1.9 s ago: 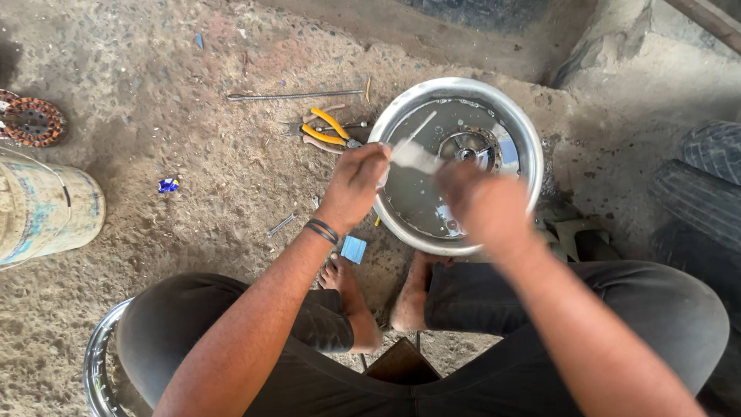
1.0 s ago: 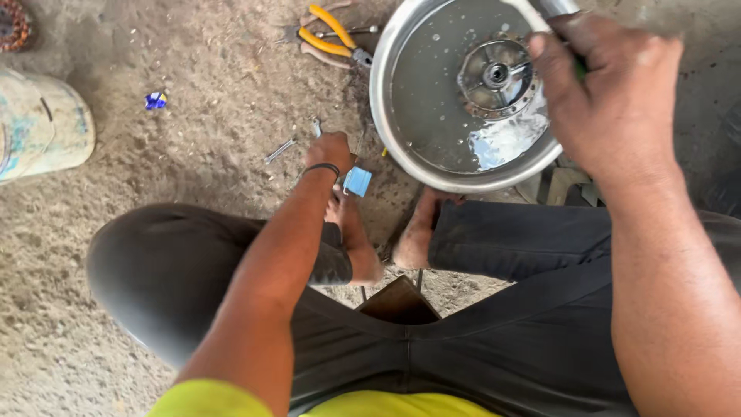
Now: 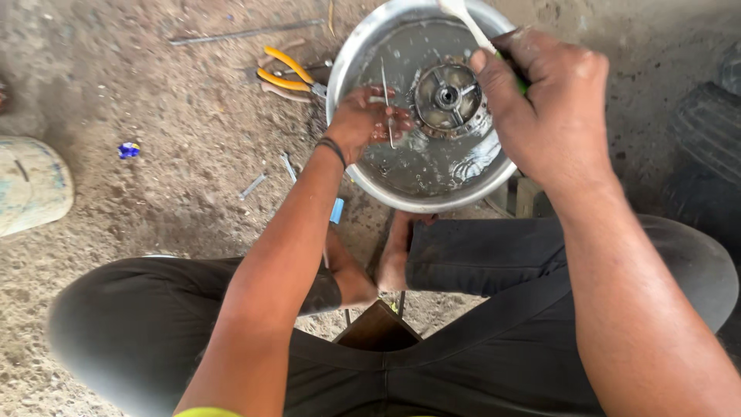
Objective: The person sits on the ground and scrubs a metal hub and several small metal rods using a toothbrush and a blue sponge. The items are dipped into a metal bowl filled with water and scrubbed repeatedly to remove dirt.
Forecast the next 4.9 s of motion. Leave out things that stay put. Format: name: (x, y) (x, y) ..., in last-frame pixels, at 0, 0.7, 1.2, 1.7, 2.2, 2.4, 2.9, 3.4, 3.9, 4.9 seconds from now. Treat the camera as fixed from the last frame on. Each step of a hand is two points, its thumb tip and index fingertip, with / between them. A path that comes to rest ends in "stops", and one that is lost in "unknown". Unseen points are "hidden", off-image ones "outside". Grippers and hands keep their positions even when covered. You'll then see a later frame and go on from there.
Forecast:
green and white toothbrush: (483, 41) (420, 105) (443, 77) (401, 94) (424, 89) (413, 87) (388, 88) (391, 98) (395, 130) (366, 130)
blue ridged sponge: (337, 211) (337, 211) (337, 211) (337, 211) (337, 211) (337, 211) (337, 211) (337, 211) (337, 211) (317, 157)
thin metal spoke: (387, 104) (389, 99) (361, 106) (334, 112) (308, 119) (286, 119) stops
small silver wrench: (288, 168) (288, 168) (288, 168) (288, 168) (288, 168) (288, 168) (288, 168) (281, 163) (260, 163) (260, 163)
left hand: (391, 109)/(391, 99) (381, 67)/(393, 76) (386, 133)/(386, 129) (388, 95)/(384, 97) (278, 96)/(280, 96) (260, 115)/(267, 115) (256, 172)/(251, 166) (284, 152)/(269, 150) (286, 138)/(291, 122) (322, 156)/(306, 138)
right hand: (480, 60)/(492, 62) (404, 136)/(403, 141) (429, 102)/(447, 105) (401, 115)/(405, 102) (414, 113)/(430, 106) (406, 112)/(421, 103) (381, 113)/(394, 103) (383, 125)/(400, 115) (399, 145)/(409, 129) (373, 142)/(380, 126)

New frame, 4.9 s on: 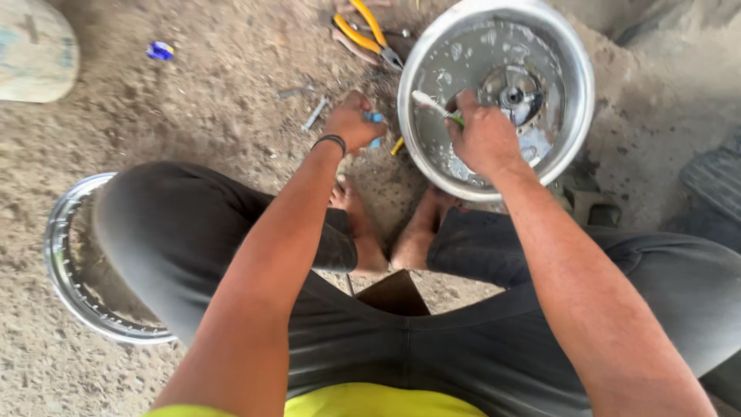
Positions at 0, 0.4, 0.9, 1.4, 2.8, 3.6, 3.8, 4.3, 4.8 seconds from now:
green and white toothbrush: (443, 112) (411, 115) (442, 105) (451, 106) (600, 100) (615, 92) (608, 95) (522, 100) (538, 96)
blue ridged sponge: (375, 129) (385, 108) (371, 83) (380, 92) hidden (362, 178) stops
thin metal spoke: hidden hidden hidden hidden hidden hidden (452, 124) (457, 88) (469, 85)
left hand: (380, 128)/(366, 108) (350, 70)/(393, 88) (370, 71)/(382, 63) (389, 78)/(385, 64) (373, 142)/(366, 138) (437, 142)/(436, 143) (428, 121)/(432, 117) (438, 100)/(438, 110) (443, 101)/(442, 108)
right hand: (448, 126)/(458, 113) (413, 127)/(426, 115) (444, 125)/(454, 114) (450, 120)/(463, 111) (602, 116)/(614, 118) (618, 104)/(632, 105) (609, 110)/(627, 110) (506, 120)/(516, 112) (517, 124)/(521, 113)

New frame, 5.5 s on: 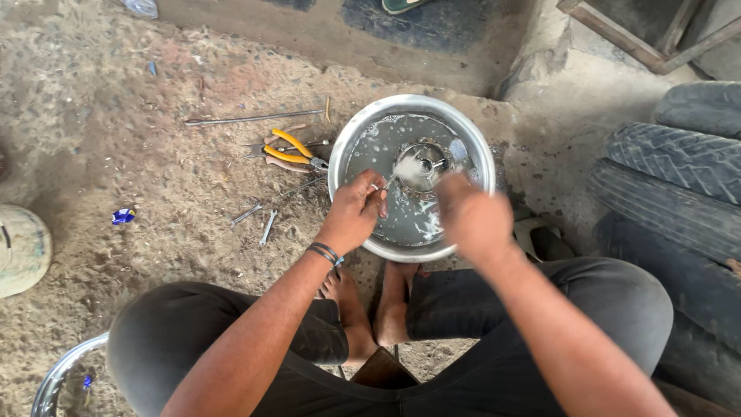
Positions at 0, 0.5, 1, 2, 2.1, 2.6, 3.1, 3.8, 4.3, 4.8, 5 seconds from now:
green and white toothbrush: (435, 183) (436, 176) (479, 161) (438, 173) (426, 179) (433, 194) (436, 188) (424, 192) (442, 185) (444, 180) (416, 196)
thin metal spoke: (388, 183) (393, 179) (422, 175) (396, 178) (396, 175) (393, 173) (399, 175) (400, 171) (398, 167) (400, 170) (405, 172)
left hand: (381, 194)/(381, 189) (382, 186)/(384, 197) (416, 194)/(408, 201) (385, 189)/(384, 201) (387, 189)/(384, 202) (385, 188)/(386, 195) (389, 191)/(391, 199) (392, 192)/(389, 196) (387, 187)/(388, 190) (386, 189)/(382, 195) (388, 189)/(383, 196)
right hand: (440, 197)/(444, 191) (441, 198)/(446, 193) (475, 181)/(482, 178) (434, 191)/(442, 187) (434, 191)/(442, 186) (441, 199)/(449, 198) (439, 195)/(445, 194) (433, 195)/(437, 192) (437, 193)/(449, 195) (442, 189)/(449, 191) (432, 199)/(432, 193)

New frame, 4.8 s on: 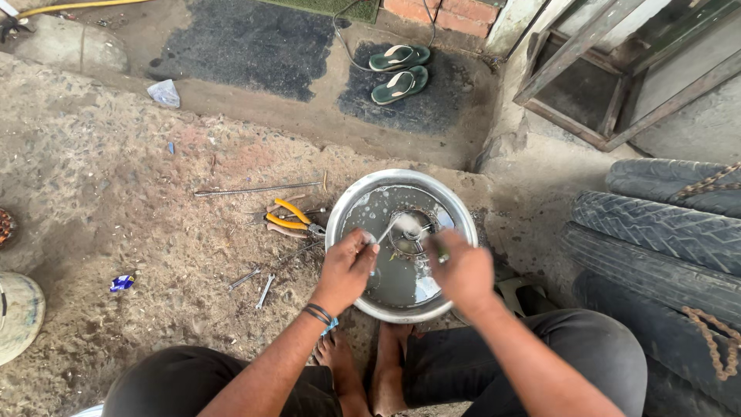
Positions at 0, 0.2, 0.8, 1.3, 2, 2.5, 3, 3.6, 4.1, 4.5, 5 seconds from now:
green and white toothbrush: (427, 239) (402, 254) (422, 237) (420, 239) (419, 238) (426, 227) (450, 234) (413, 243) (402, 251) (406, 245) (402, 252)
thin metal spoke: (387, 231) (391, 232) (385, 238) (383, 237) (384, 235) (389, 233) (392, 236) (350, 229) (381, 228) stops
left hand: (375, 248)/(371, 253) (377, 248)/(372, 254) (376, 250)/(374, 256) (378, 249)/(375, 257) (376, 248)/(381, 257) (379, 246)/(387, 261) (370, 240)/(383, 233) (348, 226)/(363, 221) (370, 246)/(378, 249) (370, 248)/(375, 258) (372, 251)/(376, 252)
right hand: (426, 247)/(432, 249) (417, 256)/(417, 251) (418, 251)/(424, 249) (415, 249)/(422, 249) (414, 248)/(422, 251) (423, 234)/(433, 234) (418, 247)/(417, 245) (411, 250)/(421, 251) (413, 249)/(417, 247) (408, 255)/(413, 251) (409, 257)/(414, 254)

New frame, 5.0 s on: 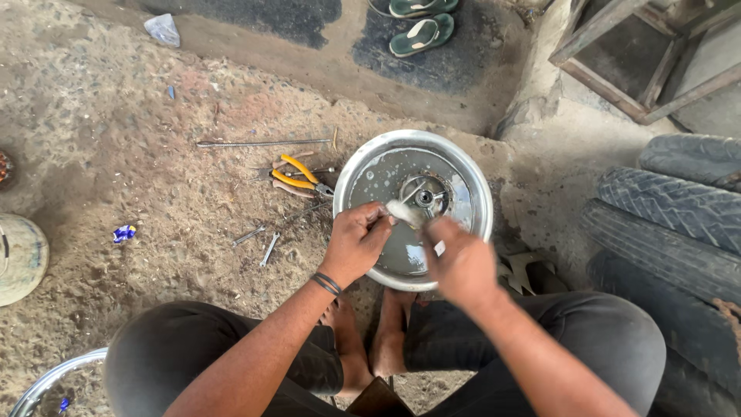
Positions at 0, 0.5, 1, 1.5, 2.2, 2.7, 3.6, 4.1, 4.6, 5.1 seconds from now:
green and white toothbrush: (421, 226) (419, 227) (419, 228) (416, 226) (445, 207) (455, 208) (459, 201) (467, 203) (468, 203) (460, 201)
thin metal spoke: (406, 198) (409, 196) (411, 195) (411, 193) (405, 211) stops
left hand: (388, 222)/(394, 223) (390, 222)/(388, 213) (391, 227)/(391, 219) (394, 215)/(394, 220) (393, 228)/(402, 232) (394, 223)/(395, 229) (392, 226)/(395, 235) (400, 226)/(405, 238) (397, 235)/(393, 230) (396, 224)/(391, 226)
right hand: (429, 232)/(435, 229) (431, 230)/(435, 224) (433, 232)/(435, 224) (430, 229)/(432, 217) (446, 215)/(450, 211) (459, 227)/(449, 216) (455, 213)/(459, 207) (469, 215)/(472, 216) (468, 215)/(471, 210) (462, 211)/(467, 204)

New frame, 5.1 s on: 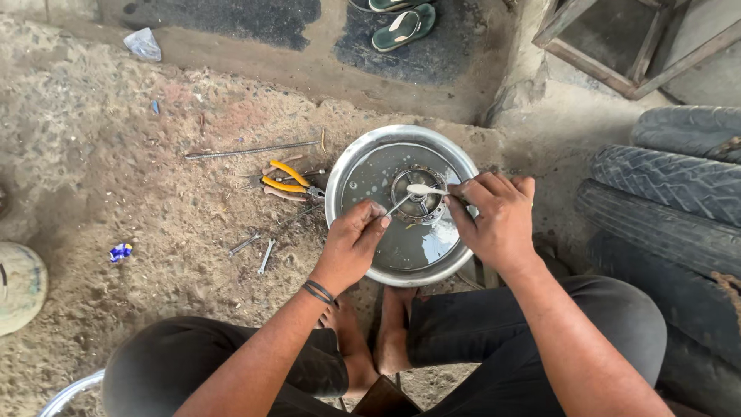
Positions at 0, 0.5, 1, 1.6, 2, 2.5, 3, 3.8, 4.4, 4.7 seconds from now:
green and white toothbrush: (446, 192) (434, 200) (429, 202) (461, 177) (415, 210) (417, 209) (428, 207) (432, 220) (417, 214) (429, 214)
thin metal spoke: (397, 206) (400, 199) (404, 190) (401, 196) (406, 190) (405, 190) (411, 195) (374, 216) (395, 195) (396, 201)
right hand: (449, 201)/(453, 195) (445, 205)/(445, 200) (441, 204)/(447, 203) (458, 192)/(459, 189) (445, 217)/(440, 205) (437, 212)/(437, 205) (440, 213)/(441, 206) (415, 225)/(428, 222) (434, 216)/(429, 209) (440, 222)/(429, 208)

